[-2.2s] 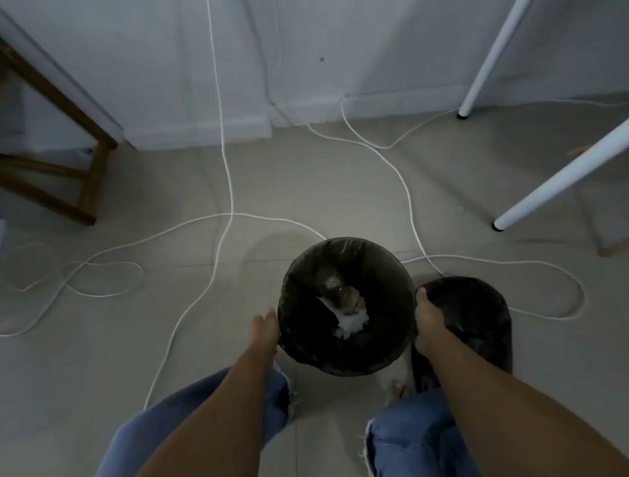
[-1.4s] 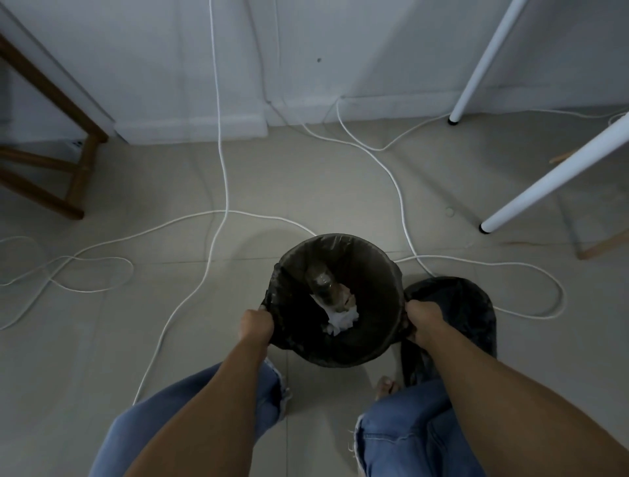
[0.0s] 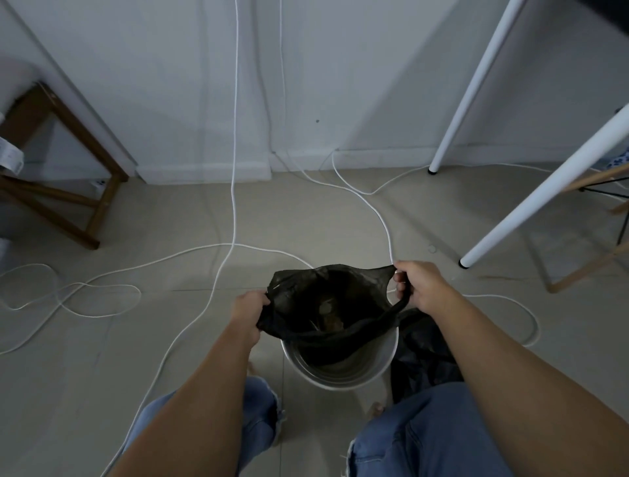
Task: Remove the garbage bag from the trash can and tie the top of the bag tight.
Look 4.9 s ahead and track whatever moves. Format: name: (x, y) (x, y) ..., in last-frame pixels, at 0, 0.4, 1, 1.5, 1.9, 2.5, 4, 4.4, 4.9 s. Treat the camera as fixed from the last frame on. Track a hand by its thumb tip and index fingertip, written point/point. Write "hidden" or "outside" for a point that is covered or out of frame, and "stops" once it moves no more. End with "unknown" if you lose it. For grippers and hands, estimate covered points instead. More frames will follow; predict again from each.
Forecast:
filled black garbage bag: (332, 313) (334, 313) (336, 309) (335, 306) (339, 299) (341, 310) (344, 323) (345, 324) (337, 330)
left hand: (267, 308)/(278, 295) (262, 297)/(270, 295) (287, 306)/(278, 305) (266, 252)/(271, 256) (293, 240)/(296, 256) (318, 224)/(333, 228) (349, 258)/(352, 281) (363, 267)/(361, 245) (339, 248)/(344, 251)
right hand: (393, 266)/(397, 271) (389, 267)/(398, 274) (393, 275)/(406, 281) (395, 265)/(397, 268) (404, 251)/(402, 247) (384, 242)/(376, 239) (356, 248)/(376, 261) (358, 254)/(371, 252) (349, 249)/(366, 250)

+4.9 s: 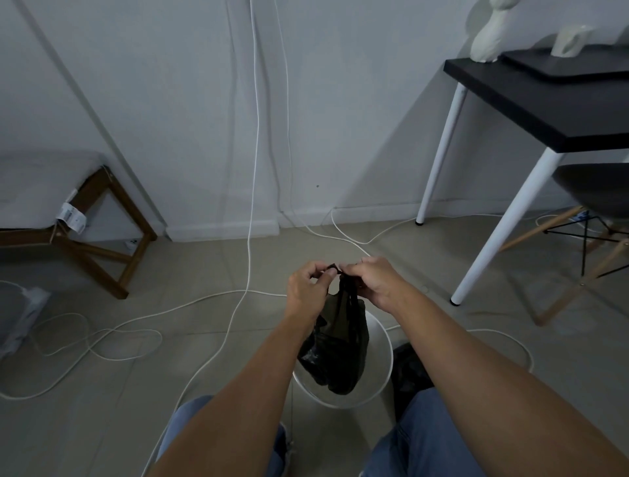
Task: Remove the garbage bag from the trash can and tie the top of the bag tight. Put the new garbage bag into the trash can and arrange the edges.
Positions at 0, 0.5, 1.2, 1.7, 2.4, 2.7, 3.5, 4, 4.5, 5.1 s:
filled black garbage bag: (336, 344) (328, 299) (326, 297) (275, 250) (266, 340) (267, 332) (277, 303) stops
empty black garbage bag: (409, 372) (409, 372) (409, 372) (409, 372) (409, 372) (409, 372) (409, 372) (409, 372) (409, 372) (443, 372)
left hand: (331, 269)/(335, 271) (268, 270)/(272, 270) (240, 236)/(245, 238) (195, 177)/(200, 177) (204, 289)/(207, 286) (210, 304)/(211, 300) (254, 291)/(250, 283) (344, 297)/(336, 286) (413, 330)/(405, 320) (427, 373)/(404, 360)
right hand: (338, 269)/(349, 268) (387, 271)/(395, 274) (395, 240)/(405, 245) (323, 186)/(334, 192) (274, 285)/(280, 282) (272, 299)/(276, 298) (325, 285)/(331, 282) (419, 292)/(428, 289) (467, 337)/(475, 340) (465, 376)/(481, 381)

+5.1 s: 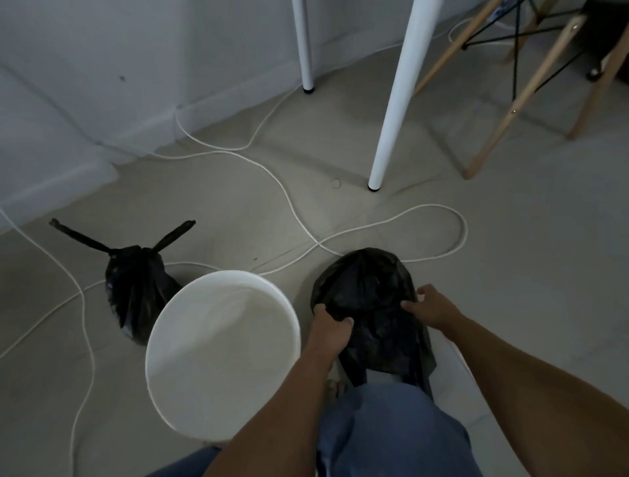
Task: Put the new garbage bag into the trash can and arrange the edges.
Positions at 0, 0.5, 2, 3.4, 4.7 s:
empty black garbage bag: (371, 310) (370, 308) hidden outside (162, 388)
left hand: (352, 320)/(324, 307) (343, 313)/(342, 303) outside outside (118, 388)/(132, 341)
right hand: (398, 302)/(418, 292) (382, 308)/(385, 286) outside (188, 336)/(204, 309) (275, 302)/(250, 292)

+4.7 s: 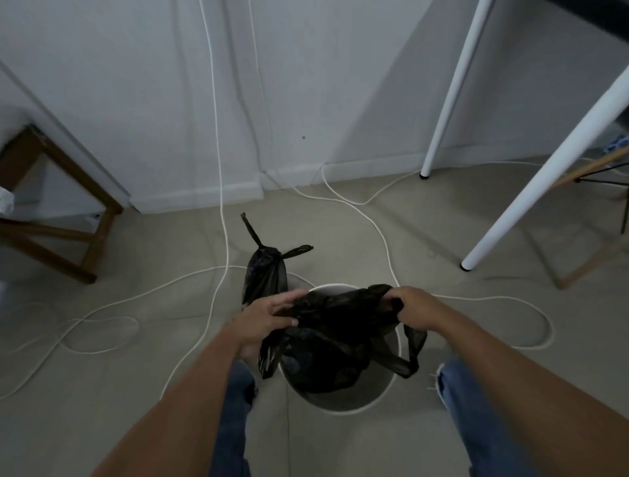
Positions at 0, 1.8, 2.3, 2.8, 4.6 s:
empty black garbage bag: (332, 336) (341, 349) (343, 351) (344, 354) (341, 360)
left hand: (291, 329)/(308, 302) (276, 385)/(277, 376) unknown
right hand: (404, 314)/(381, 303) (400, 400)/(401, 384) unknown

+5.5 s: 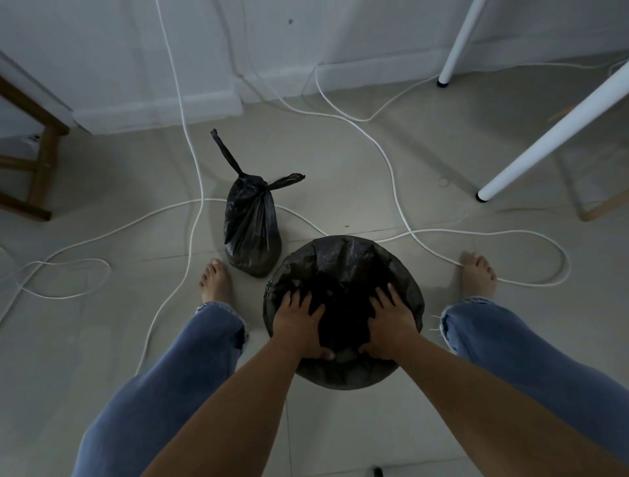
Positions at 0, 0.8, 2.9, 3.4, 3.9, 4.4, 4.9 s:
empty black garbage bag: (344, 311) (343, 311) hidden (337, 289) (337, 291) (338, 297) (337, 320)
white plastic trash can: (344, 313) (344, 313) (344, 313) (344, 313) (337, 293) (338, 299) (337, 322)
left hand: (330, 353)/(322, 300) (328, 283)/(319, 258) unknown
right hand: (359, 346)/(365, 309) (341, 275)/(351, 255) unknown

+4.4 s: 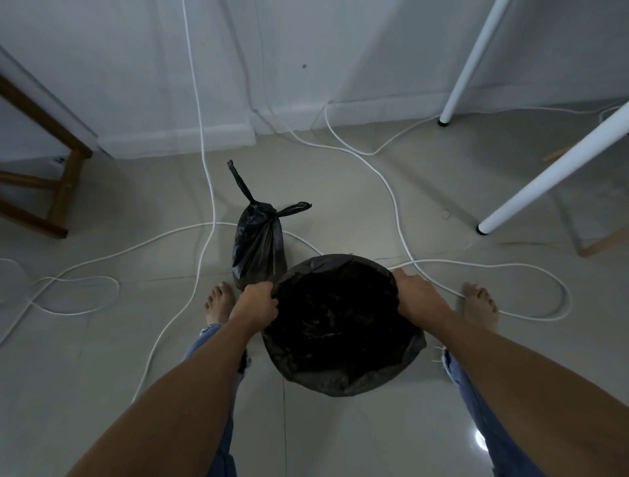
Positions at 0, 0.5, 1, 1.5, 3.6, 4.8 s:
empty black garbage bag: (343, 325) (342, 348) (338, 352) (340, 365) stops
white plastic trash can: (343, 327) (341, 350) (337, 354) (339, 365) stops
left hand: (273, 296)/(267, 295) (292, 326)/(278, 301) (295, 290)/(297, 295) (287, 289)/(285, 287) (306, 287)/(309, 288) (306, 295)/(300, 297)
right hand: (400, 295)/(397, 282) (391, 337)/(396, 305) (371, 286)/(367, 282) (338, 276)/(337, 274) (364, 288)/(361, 286) (363, 299)/(363, 292)

